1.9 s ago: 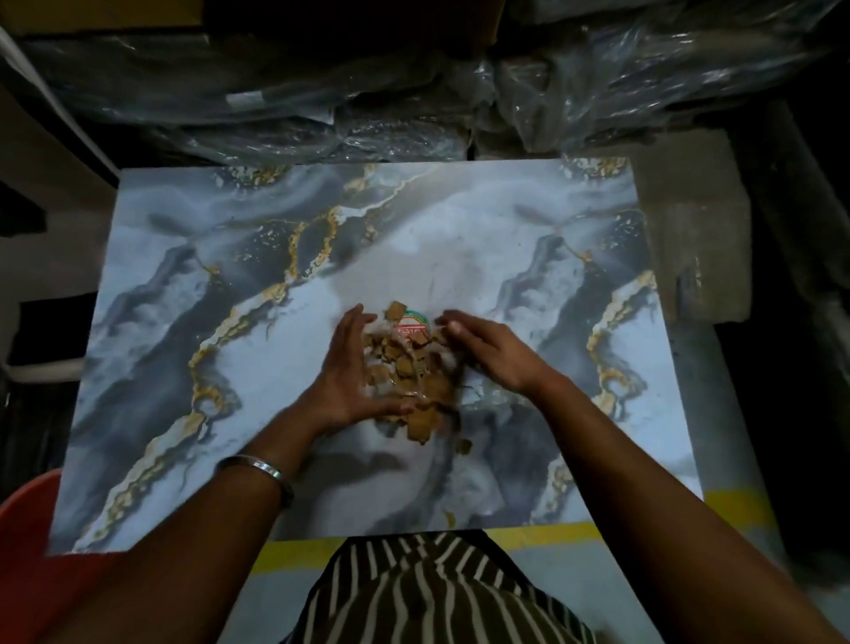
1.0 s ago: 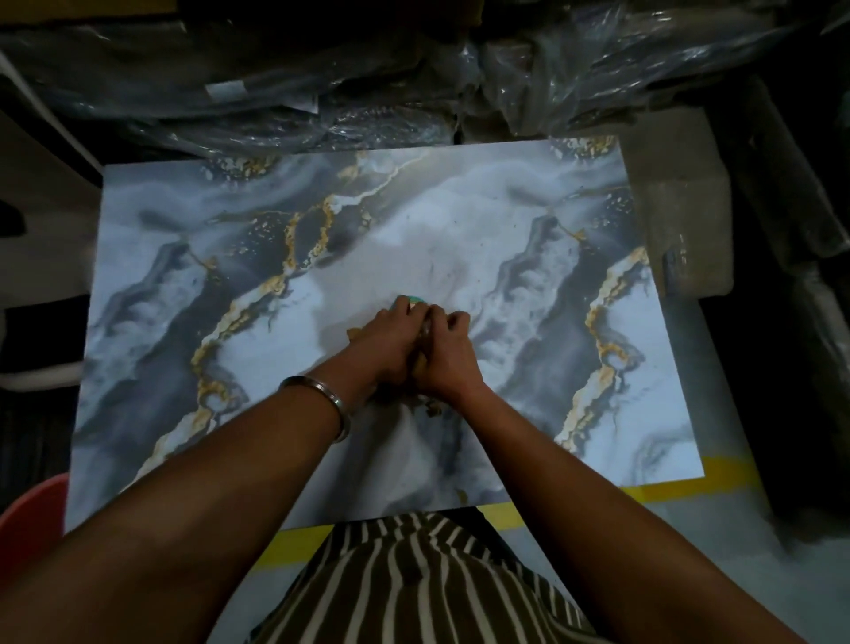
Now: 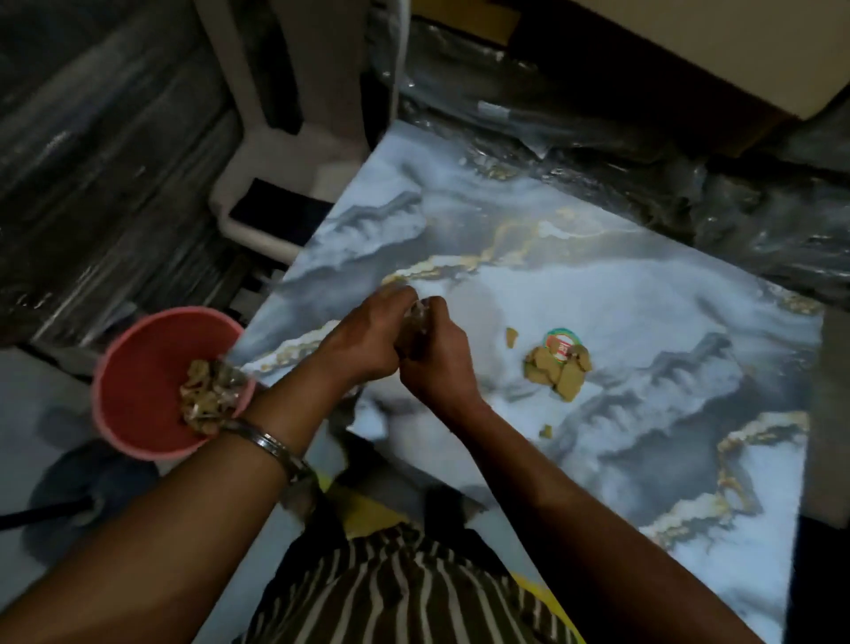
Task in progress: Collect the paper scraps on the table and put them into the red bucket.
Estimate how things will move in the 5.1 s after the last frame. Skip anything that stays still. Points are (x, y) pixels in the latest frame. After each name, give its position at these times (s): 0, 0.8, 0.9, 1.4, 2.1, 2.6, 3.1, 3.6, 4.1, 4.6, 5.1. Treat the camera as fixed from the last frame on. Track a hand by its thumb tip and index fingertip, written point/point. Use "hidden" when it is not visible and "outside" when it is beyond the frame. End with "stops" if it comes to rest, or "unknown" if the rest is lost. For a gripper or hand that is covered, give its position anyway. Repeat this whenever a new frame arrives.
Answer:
bunch of brown paper scraps with clear plastic: (416, 325) (106, 352) (126, 361) (116, 374) hidden hidden hidden hidden hidden hidden hidden
small bunch of brown paper scraps: (558, 368) (558, 368) (558, 368) (558, 368) (558, 368) (558, 368) (555, 366) (553, 367) (543, 369) (512, 374) (340, 362)
left hand: (391, 345)/(416, 309) (112, 381)/(91, 333) (132, 384)/(88, 336) (101, 378)/(37, 365) (344, 343)/(294, 270) (509, 403)/(512, 299) (550, 413)/(564, 334) (550, 379)/(552, 353) (552, 358)/(545, 360) (508, 381)/(508, 383) (339, 370)/(338, 366)
right hand: (410, 356)/(418, 327) (119, 367)/(136, 314) (144, 371)/(152, 317) (147, 350)/(162, 308) (542, 443)/(601, 448) (532, 446)/(609, 390) (547, 382)/(575, 339) (545, 378)/(558, 356) (544, 370)/(545, 359) (512, 388)/(508, 379) (328, 389)/(327, 368)

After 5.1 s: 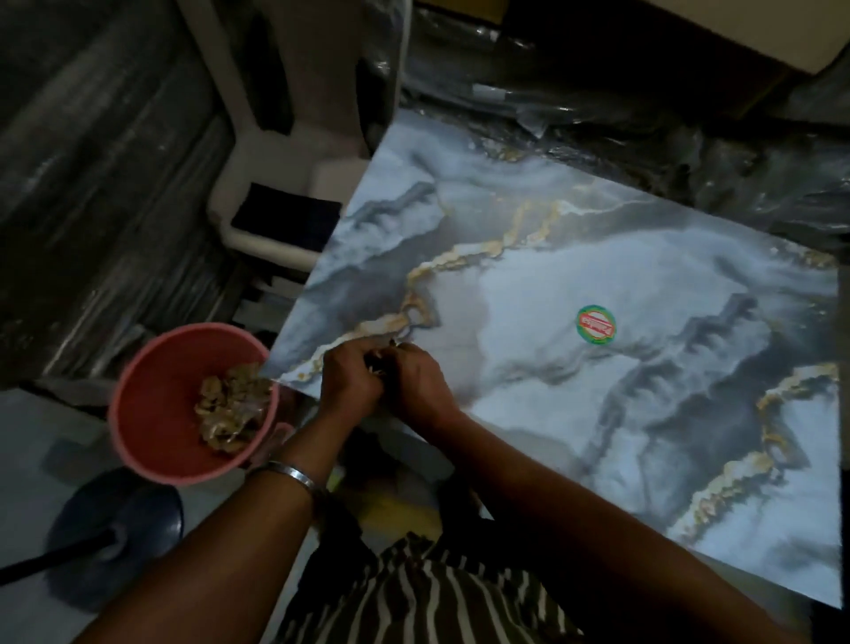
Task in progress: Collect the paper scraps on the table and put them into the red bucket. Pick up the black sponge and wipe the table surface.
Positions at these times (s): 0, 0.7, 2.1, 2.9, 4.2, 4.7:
small bunch of brown paper scraps: (384, 363) (136, 402) hidden hidden hidden hidden
black sponge: (286, 216) (286, 216) (286, 216) (286, 224) (330, 127) (424, 231)
left hand: (386, 371)/(383, 366) (123, 413)/(130, 406) (250, 209)/(234, 148) (256, 253)/(266, 230) (279, 101)/(297, 105) (375, 254)/(394, 233)
right hand: (376, 391)/(371, 370) (128, 423)/(135, 397) (283, 213)/(294, 162) (292, 241)/(294, 236) (345, 114)/(335, 116) (432, 270)/(433, 238)

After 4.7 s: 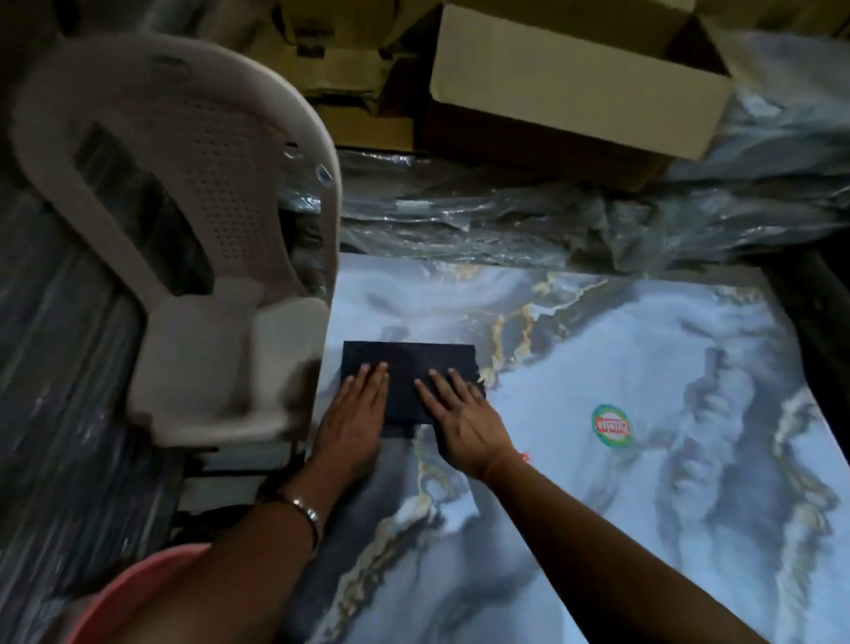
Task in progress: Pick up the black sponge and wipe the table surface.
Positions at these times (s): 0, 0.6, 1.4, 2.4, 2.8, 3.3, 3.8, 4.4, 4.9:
black sponge: (409, 381) (410, 384) (391, 598) (382, 266) (377, 330) (359, 628) (416, 569) (452, 291) (467, 313)
left hand: (366, 427)/(376, 391) (390, 420)/(394, 360) outside/(366, 567) (369, 295)/(362, 259) (357, 365)/(358, 316) outside/(340, 600) (390, 621)/(392, 540) (439, 320)/(435, 278) (457, 339)/(450, 297)
right hand: (438, 430)/(424, 388) (430, 421)/(409, 370) outside/(384, 590) (387, 291)/(373, 262) (385, 363)/(373, 327) outside/(354, 619) (436, 626)/(414, 555) (467, 318)/(449, 285) (482, 339)/(468, 306)

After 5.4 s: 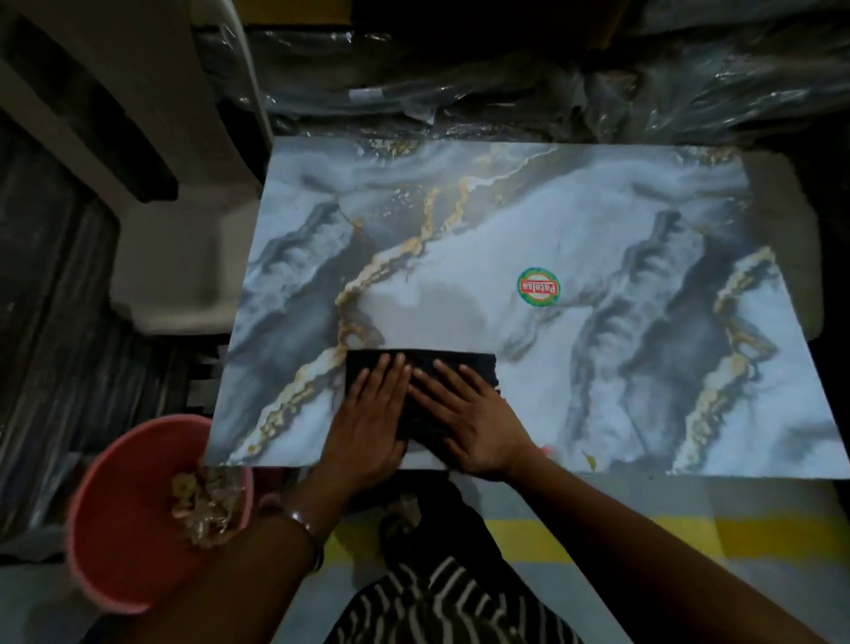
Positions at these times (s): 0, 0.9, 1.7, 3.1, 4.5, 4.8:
black sponge: (420, 396) (477, 302) (502, 169) (585, 288) (654, 392) (674, 450)
left hand: (400, 430)/(402, 370) (454, 335)/(460, 280) (488, 196)/(484, 158) (565, 320)/(566, 266) (633, 430)/(633, 366) (648, 493)/(652, 421)
right hand: (432, 436)/(416, 381) (492, 335)/(475, 287) (514, 191)/(499, 165) (602, 318)/(588, 272) (672, 428)/(657, 378) (697, 492)/(680, 437)

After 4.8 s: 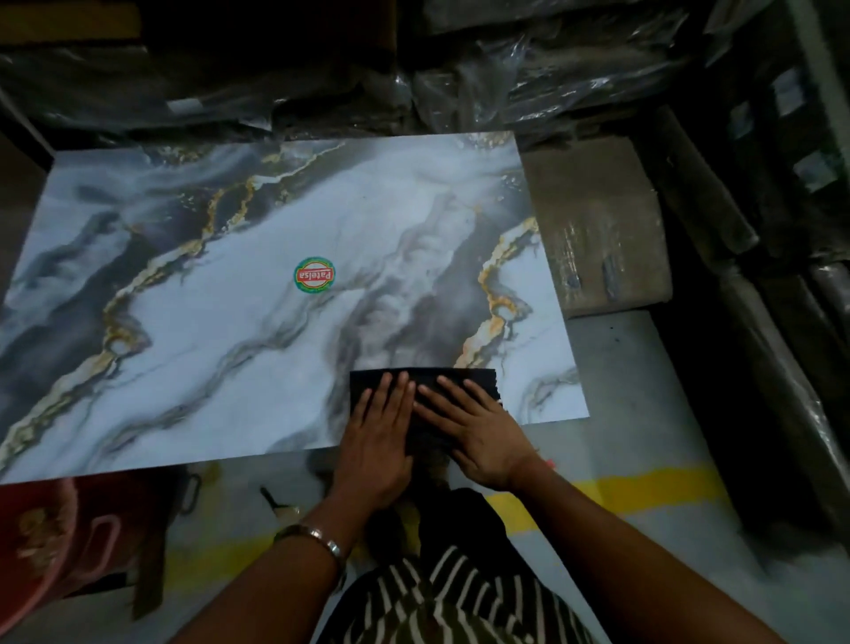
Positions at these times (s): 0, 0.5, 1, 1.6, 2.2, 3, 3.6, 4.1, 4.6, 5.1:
black sponge: (424, 412) (443, 300) (449, 145) (478, 199) (533, 402) (504, 225) (483, 146) (493, 265) (468, 398) (419, 278)
left hand: (407, 456)/(405, 388) (425, 336)/(427, 280) (441, 169)/(434, 136) (466, 226)/(460, 184) (518, 437)/(517, 379) (493, 246)/(489, 210) (472, 162)/(468, 126) (482, 294)/(476, 250) (449, 445)/(446, 384) (402, 316)/(401, 263)
right hand: (443, 448)/(421, 399) (459, 327)/(441, 285) (459, 162)/(443, 141) (488, 217)/(474, 193) (551, 439)/(534, 392) (515, 246)/(502, 215) (496, 155)/(479, 135) (504, 285)/(489, 256) (489, 436)/(463, 391) (434, 303)/(415, 268)

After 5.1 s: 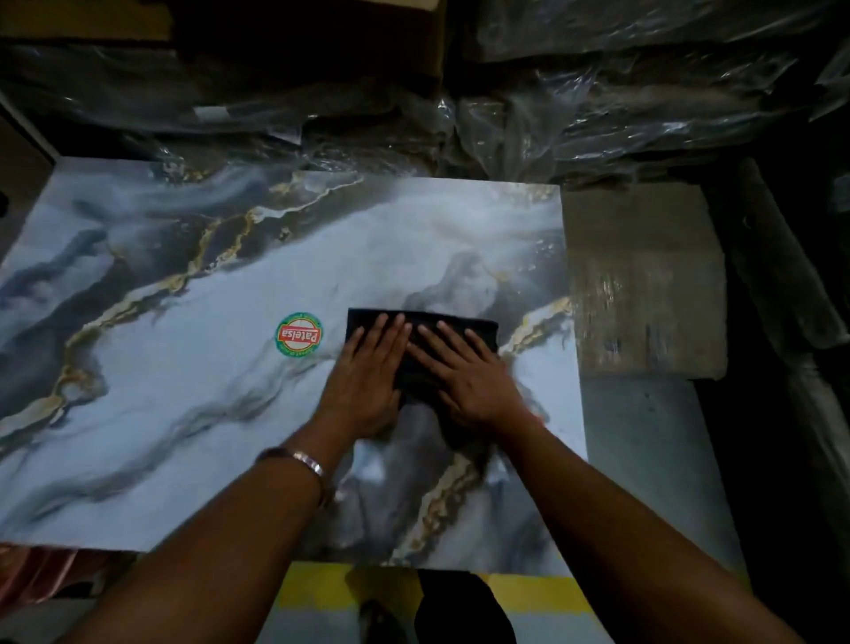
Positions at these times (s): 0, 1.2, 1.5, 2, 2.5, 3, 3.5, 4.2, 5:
black sponge: (420, 355) (357, 381) (319, 525) (301, 468) (318, 242) (317, 191) (258, 310) (172, 502) (230, 250)
left hand: (393, 396)/(402, 333) (335, 422)/(337, 357) (293, 578)/(299, 500) (263, 516)/(285, 441) (295, 271)/(306, 227) (300, 215)/(304, 171) (235, 338)/(243, 290) (135, 549)/(158, 471) (204, 281)/(216, 236)
right hand: (432, 388)/(416, 344) (367, 417)/(351, 369) (329, 572)/(310, 512) (318, 512)/(294, 455) (318, 266)/(312, 234) (316, 213)/(311, 179) (254, 340)/(254, 303) (177, 558)/(156, 492) (231, 279)/(223, 245)

